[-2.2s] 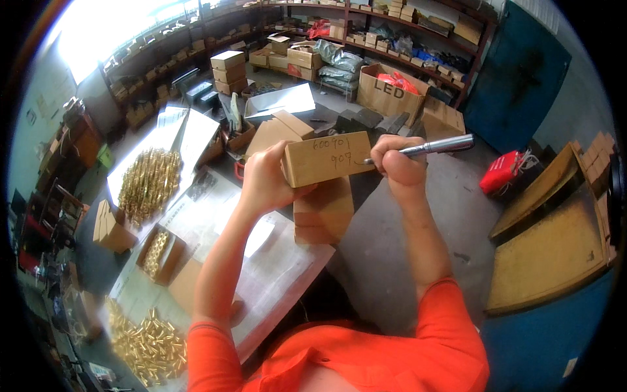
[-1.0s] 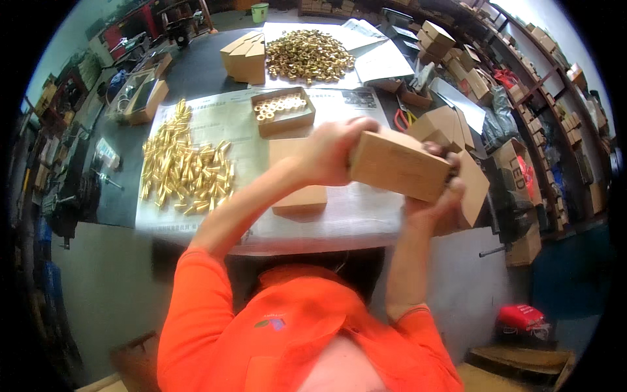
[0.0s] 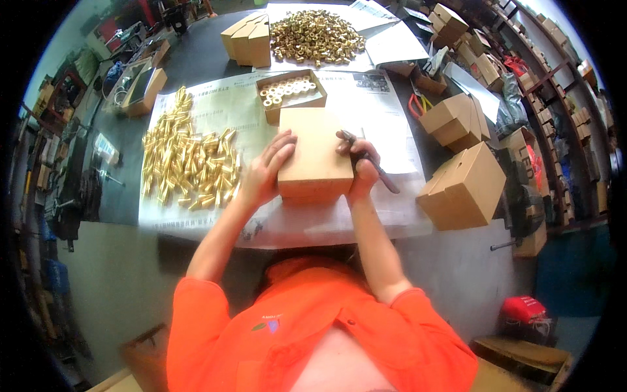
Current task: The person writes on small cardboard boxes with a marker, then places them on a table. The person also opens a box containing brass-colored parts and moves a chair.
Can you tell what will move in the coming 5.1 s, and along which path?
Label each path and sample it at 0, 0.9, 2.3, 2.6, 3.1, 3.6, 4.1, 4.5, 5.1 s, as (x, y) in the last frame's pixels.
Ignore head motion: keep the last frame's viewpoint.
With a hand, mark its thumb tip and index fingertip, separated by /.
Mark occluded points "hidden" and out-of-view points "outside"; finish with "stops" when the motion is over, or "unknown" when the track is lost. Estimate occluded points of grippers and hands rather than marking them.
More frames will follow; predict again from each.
silver marker pen: (372, 165) (363, 132) (497, 203) (499, 213) (547, 245) (544, 212) (542, 200) (542, 209) (539, 209)
small cardboard box: (470, 184) (470, 184) (462, 197) (468, 208) (502, 179) (497, 183) stops
left hand: (291, 167)/(292, 146) (285, 117)/(288, 106) (434, 201)/(455, 200) (446, 228)/(465, 231) (496, 196)/(500, 149) (490, 198)/(496, 155) stops
right hand: (364, 158)/(350, 150) (332, 130)/(324, 123) (480, 182)/(484, 182) (490, 192)/(488, 191) (543, 210)/(535, 197) (525, 191)/(518, 182) (528, 192)/(523, 182) (526, 190)/(521, 183) (522, 186)/(516, 181)

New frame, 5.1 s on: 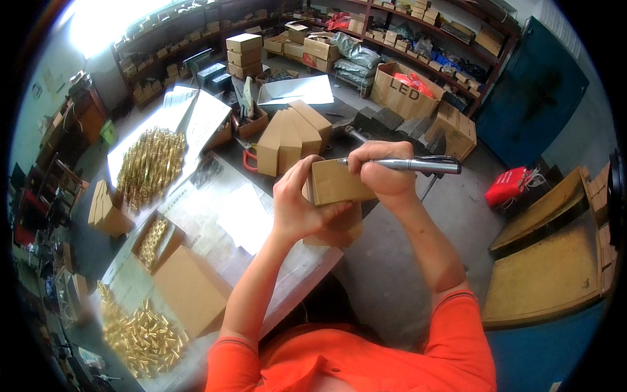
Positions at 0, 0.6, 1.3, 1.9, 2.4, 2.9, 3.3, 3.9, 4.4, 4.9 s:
silver marker pen: (404, 165) (411, 160) (416, 159) (416, 161) (419, 158) (427, 158) (429, 171) (416, 176) (421, 171) (427, 168)
right hand: (363, 167)/(353, 168) (372, 166)/(360, 166) (372, 165)/(363, 166) (378, 162)/(367, 163) (381, 159)/(372, 163) (388, 158)/(378, 162) (393, 172)/(382, 174) (377, 179)/(369, 180) (383, 176)/(374, 179) (390, 173)/(382, 176)

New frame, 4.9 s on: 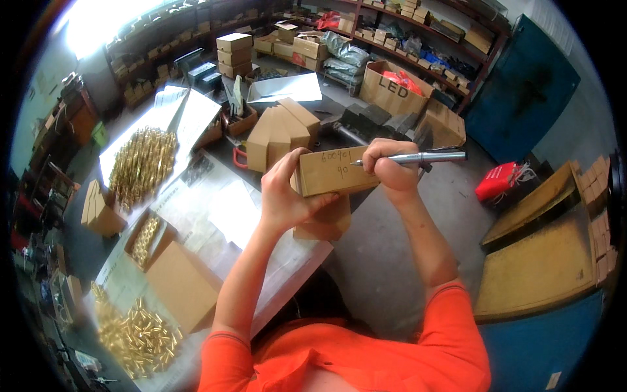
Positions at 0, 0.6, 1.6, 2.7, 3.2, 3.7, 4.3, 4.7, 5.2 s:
silver marker pen: (411, 158) (413, 152) (475, 151) (406, 213) (188, 225) (201, 247) (212, 256) (229, 254) (359, 155)
small cardboard box: (336, 171) (337, 171) (337, 171) (338, 191) (174, 267) (171, 283) (169, 285) (168, 285) (174, 285)
small cardboard box: (323, 219) (323, 219) (323, 219) (323, 219) (323, 219) (323, 219) (323, 219) (323, 219) (321, 191)
left hand: (334, 195)/(305, 148) (335, 192)/(307, 152) (334, 193)/(306, 153) (307, 226)/(291, 183) (170, 288)/(139, 271) (171, 298)/(145, 289) (170, 308)/(158, 291) (170, 308)/(156, 293) (293, 270)/(296, 244)
right hand: (375, 164)/(367, 167) (375, 161)/(367, 166) (448, 141)/(432, 147) (392, 182)/(377, 164) (215, 225)/(199, 224) (204, 246)/(192, 245) (216, 263)/(201, 263) (213, 266)/(204, 268) (334, 162)/(333, 155)

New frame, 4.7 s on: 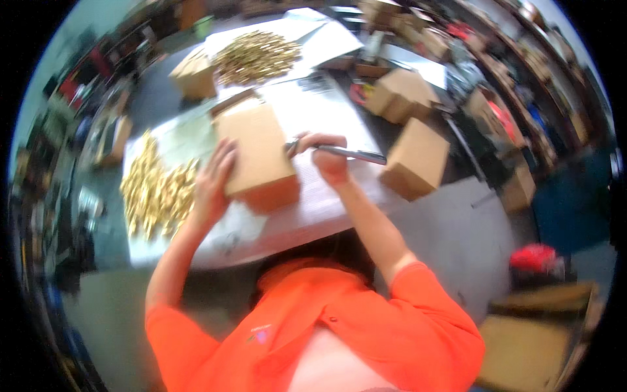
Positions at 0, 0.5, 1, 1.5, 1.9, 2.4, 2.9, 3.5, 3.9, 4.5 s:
silver marker pen: (338, 151) (461, 147) (448, 173) (474, 164) (499, 167) (485, 152) (480, 158) (481, 158) stops
small cardboard box: (420, 156) (417, 158) (413, 174) (434, 168) (441, 150) stops
left hand: (235, 175)/(236, 151) (374, 201)/(394, 177) (384, 188)/(401, 182) (424, 178)/(430, 133) (429, 164)/(427, 122) stops
right hand: (314, 154)/(306, 151) (439, 141)/(442, 134) (427, 159)/(431, 155) (466, 148)/(459, 145) (482, 146)/(468, 136) (462, 143)/(453, 136) (457, 145)/(450, 139) (457, 147)/(448, 141) (459, 146)/(451, 141) (461, 145)/(454, 143)

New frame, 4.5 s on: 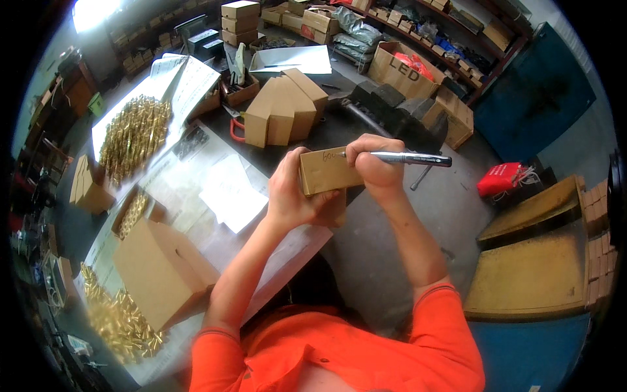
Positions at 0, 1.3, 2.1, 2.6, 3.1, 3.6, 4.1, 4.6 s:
silver marker pen: (398, 158) (403, 150) (400, 166) (402, 160) (405, 159) (409, 159) (409, 155) (419, 151)
right hand: (359, 156)/(349, 157) (367, 151)/(355, 151) (363, 166)/(354, 167) (365, 166)/(356, 168) (369, 162)/(359, 164) (373, 162)/(363, 163) (373, 160)/(364, 163) (390, 156)/(382, 163)

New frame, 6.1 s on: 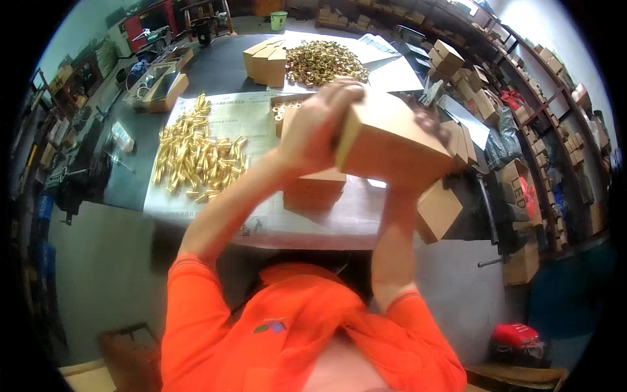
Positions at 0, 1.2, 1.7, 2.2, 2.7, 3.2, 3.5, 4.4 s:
silver marker pen: hidden (456, 216) (462, 219) (454, 234) (427, 283) (431, 273) (451, 265) (494, 227)
small cardboard box: (392, 137) (307, 137) stops
small cardboard box: (438, 211) (438, 211) (434, 212) (423, 224) (425, 224) (430, 226) (438, 222) (462, 196)
left hand: (356, 136)/(364, 96) (268, 222)/(277, 211) (403, 236)/(423, 214) (391, 241)/(415, 226) (393, 249)/(419, 230) (397, 246)/(423, 237) (417, 243)/(440, 224) (454, 201)/(458, 172)
right hand: (444, 150)/(438, 137) (444, 192)/(437, 189) (448, 204)/(450, 204) (448, 223)/(442, 217) (422, 263)/(429, 258) (426, 257)/(431, 256) (446, 245)/(452, 242) (483, 216)/(482, 212)

